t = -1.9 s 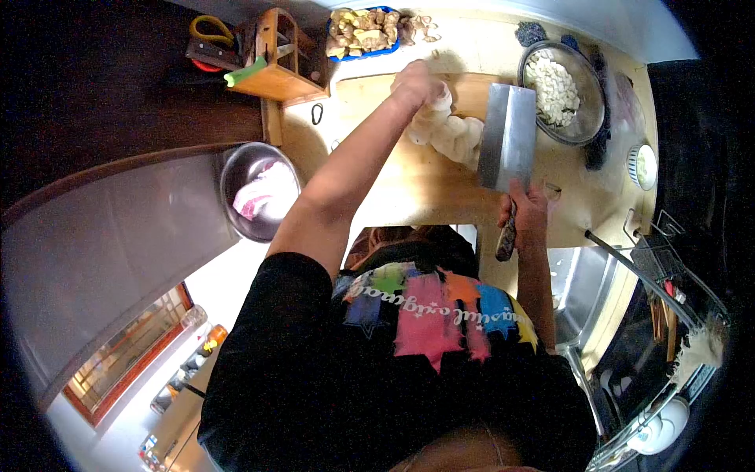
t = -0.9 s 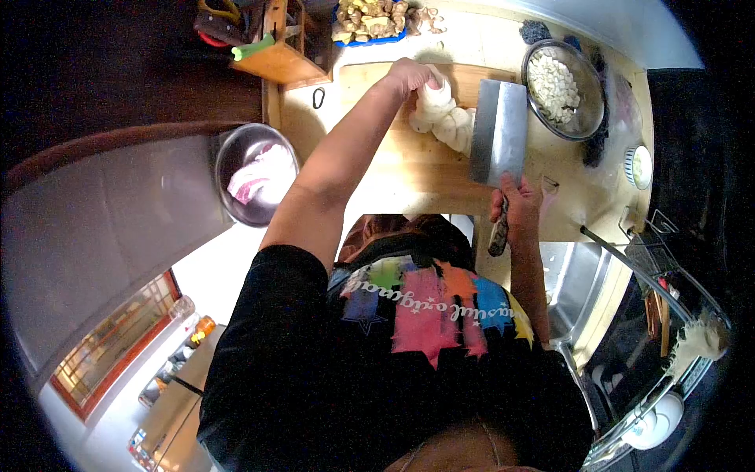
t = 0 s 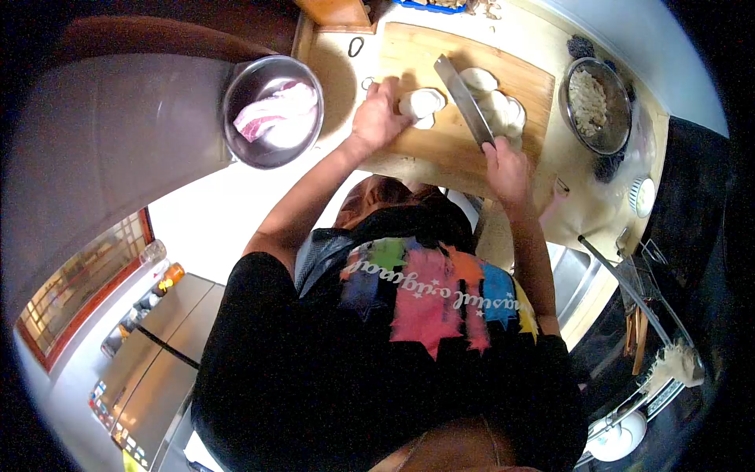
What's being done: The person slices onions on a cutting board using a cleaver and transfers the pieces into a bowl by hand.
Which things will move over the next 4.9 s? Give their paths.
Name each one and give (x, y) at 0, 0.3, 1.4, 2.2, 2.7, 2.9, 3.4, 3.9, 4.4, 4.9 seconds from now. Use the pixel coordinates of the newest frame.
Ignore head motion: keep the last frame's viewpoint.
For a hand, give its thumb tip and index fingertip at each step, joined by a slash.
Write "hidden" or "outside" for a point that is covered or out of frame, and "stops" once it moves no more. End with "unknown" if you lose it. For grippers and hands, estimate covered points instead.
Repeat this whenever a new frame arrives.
steel cleaver: (467, 105) (456, 126) (419, 105) (417, 104) (414, 104) (413, 102) (418, 112) (413, 105) (430, 98) (441, 136)
stack of white onion slices: (421, 106) (418, 111) (420, 120) (419, 122) (420, 123) (420, 123) (420, 124) (437, 115) (429, 116) (428, 102)
left hand: (408, 118)/(397, 79) (398, 116)/(404, 89) (417, 127)/(419, 112) (416, 126)/(416, 113) (414, 129)/(414, 115) (415, 130)/(415, 115) (415, 127)/(411, 118) (416, 129)/(413, 120) (418, 123)/(419, 114) (420, 130)/(424, 104)
right hand: (484, 144)/(494, 149) (484, 163)/(496, 168) (451, 148)/(459, 145) (440, 144)/(451, 143) (440, 147)/(452, 146) (438, 145)/(448, 142) (443, 152)/(457, 151) (433, 146)/(448, 146) (451, 142)/(460, 138) (461, 171)/(464, 154)

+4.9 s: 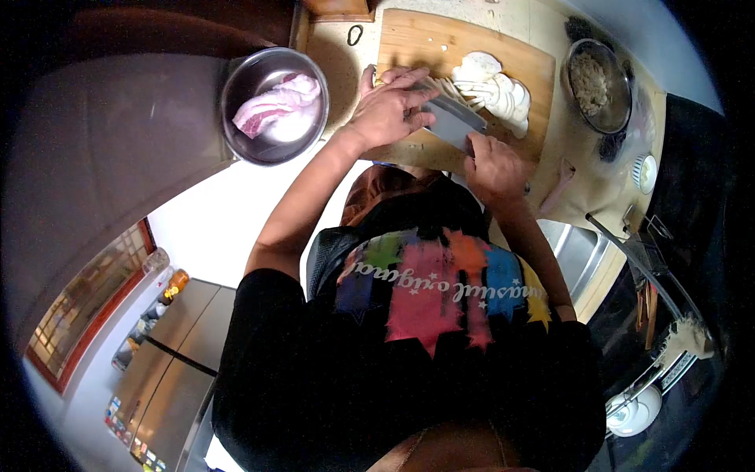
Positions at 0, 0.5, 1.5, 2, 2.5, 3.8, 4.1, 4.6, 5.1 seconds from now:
steel cleaver: (451, 120) (470, 131) (513, 144) (513, 144) (516, 139) (500, 134) stops
stack of white onion slices: (434, 87) (450, 93) (431, 96) (439, 98) (411, 97) (435, 94) (424, 100) (412, 79) (414, 110)
left hand: (430, 116)/(432, 90) (435, 118)/(442, 112) (438, 113)/(432, 88) (439, 109)/(435, 78) (480, 113)/(475, 96) (435, 106)/(431, 79) (445, 104)/(454, 91) (453, 89)/(462, 82) (431, 91)/(440, 82)
right hand: (472, 155)/(475, 138) (489, 170)/(492, 153) (524, 202)/(527, 191) (523, 197)/(523, 190) (522, 194)/(522, 186) (512, 187)/(512, 182) stops

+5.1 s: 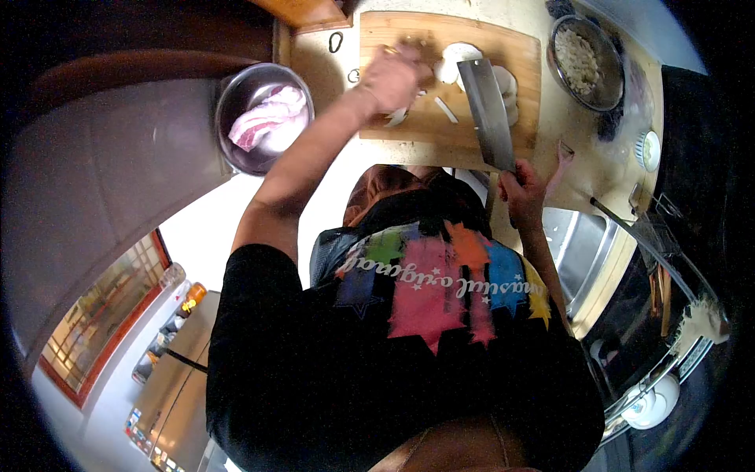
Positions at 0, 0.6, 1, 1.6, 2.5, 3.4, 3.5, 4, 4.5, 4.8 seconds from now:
steel cleaver: (488, 118) (487, 116) (454, 101) (442, 87) (415, 87) (404, 72) (403, 73) (401, 70) (394, 73) (389, 82)
stack of white onion slices: (398, 109) (401, 97) (403, 89) (408, 89) (409, 98) (403, 99) (402, 99) (399, 100) (398, 100) (405, 87)
left hand: (412, 88)/(422, 78) (421, 92)/(425, 81) (407, 125)/(400, 50) (418, 117)/(394, 66) (408, 91)/(395, 74) (397, 92)/(390, 84) (393, 91)/(385, 82) (390, 93)/(386, 84) (388, 100)/(386, 86) (387, 102)/(384, 91)
right hand: (504, 172)/(503, 168) (503, 169)/(502, 168) (478, 152)/(477, 148) (462, 133)/(468, 126) (446, 128)/(456, 129) (428, 113)/(437, 113) (425, 115)/(436, 115) (424, 113)/(433, 112) (413, 114)/(424, 115) (414, 123)/(427, 122)

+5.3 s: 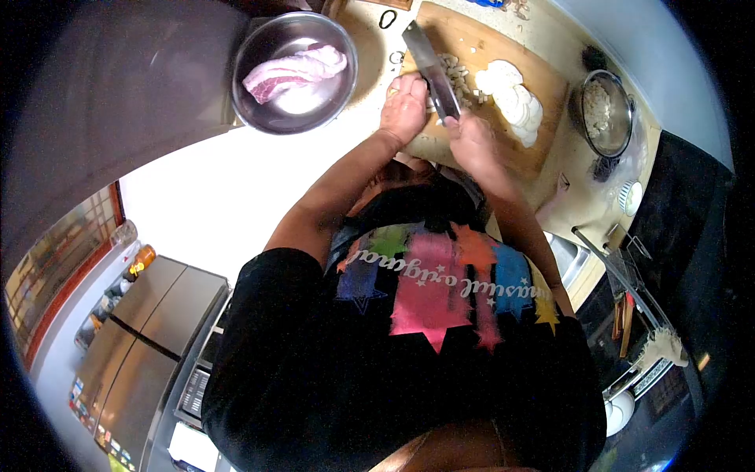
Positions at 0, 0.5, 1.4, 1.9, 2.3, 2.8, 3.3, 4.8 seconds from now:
steel cleaver: (433, 73) (438, 69) (484, 79) (436, 105) (465, 133) (499, 134) (499, 148) (602, 154)
stack of white onion slices: (447, 83) (440, 82) (447, 80) (460, 75) (463, 77) (467, 96) (466, 97) (627, 119)
left hand: (422, 99)/(424, 87) (418, 105)/(419, 93) (447, 122)/(437, 84) (488, 156)/(497, 124) (471, 111)/(479, 85) (462, 102)/(471, 72) (467, 107)/(474, 79) (627, 141)/(630, 122)
right hand: (448, 116)/(457, 118) (447, 116)/(456, 120) (485, 116)/(482, 123) (485, 154)/(491, 146) (494, 170)/(501, 163) (507, 191)/(512, 182) (497, 184)/(493, 193) (598, 169)/(594, 172)

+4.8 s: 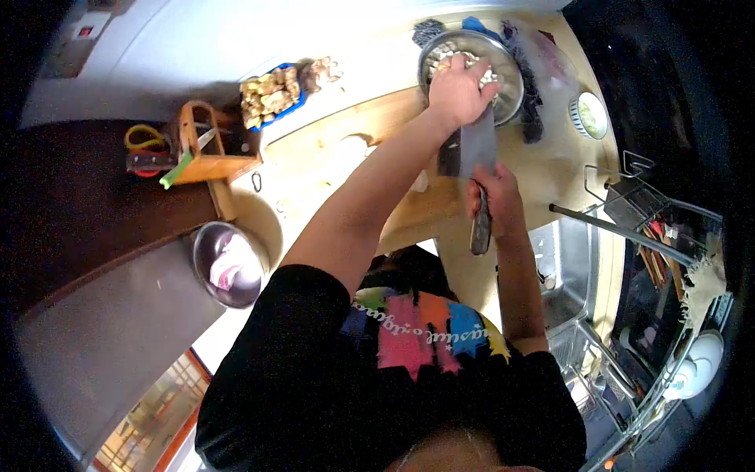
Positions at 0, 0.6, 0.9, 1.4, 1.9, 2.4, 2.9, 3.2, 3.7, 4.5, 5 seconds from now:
steel cleaver: (471, 142) (513, 145) (465, 154) (399, 169) (399, 174) (375, 190) (337, 213) (339, 210) (316, 215) (315, 206) (313, 210)
stack of white onion slices: (350, 152) (350, 152) (350, 152) (357, 146) (359, 148) (331, 217) (327, 216) (329, 216) (329, 219) (331, 217) (327, 222)
left hand: (498, 89)/(487, 63) (487, 82)/(484, 65) (372, 145)/(374, 128) (355, 153)/(347, 142) (359, 156)/(348, 139) (327, 228)/(334, 203) (327, 228)/(299, 206) (333, 236)/(316, 216) (332, 230)/(323, 216) (335, 233)/(326, 219) (329, 233)/(318, 222)
right hand: (476, 163)/(477, 168) (515, 176)/(515, 184) (473, 198)/(478, 203) (417, 208)/(422, 214) (416, 212)/(419, 217) (405, 226)/(409, 226) (373, 237)/(384, 230) (372, 234)/(377, 222) (356, 238)/(361, 228) (348, 227)/(353, 217) (346, 232)/(355, 226)

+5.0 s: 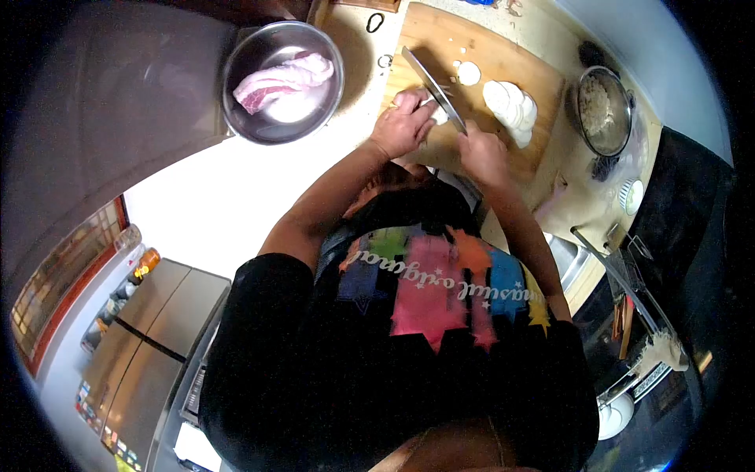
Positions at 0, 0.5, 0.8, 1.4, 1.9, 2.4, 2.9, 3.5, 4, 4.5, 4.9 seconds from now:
steel cleaver: (436, 91) (435, 91) (429, 92) (428, 90) (450, 94) (443, 138) (457, 171) (482, 130) (465, 104) (455, 93) (452, 85)
stack of white onion slices: (436, 111) (435, 114) (434, 114) (448, 100) (448, 105) (462, 117) (454, 114) (455, 97) (451, 99) stops
left hand: (437, 122)/(436, 105) (431, 124)/(431, 109) (431, 124)/(430, 109) (429, 121)/(428, 109) (423, 103)/(420, 94) (453, 127)/(469, 112) (439, 118)/(472, 101) (455, 111)/(448, 77) (450, 108)/(447, 87) (447, 108)/(443, 88) (441, 107)/(438, 89)
right hand: (459, 134)/(466, 134) (456, 137)/(464, 133) (451, 139)/(461, 138) (444, 136)/(457, 136) (481, 140)/(486, 127) (474, 160)/(476, 144) (500, 204)/(500, 186) (488, 176)/(490, 171) (480, 152)/(486, 153) (468, 141)/(476, 143) (466, 136)/(475, 138)

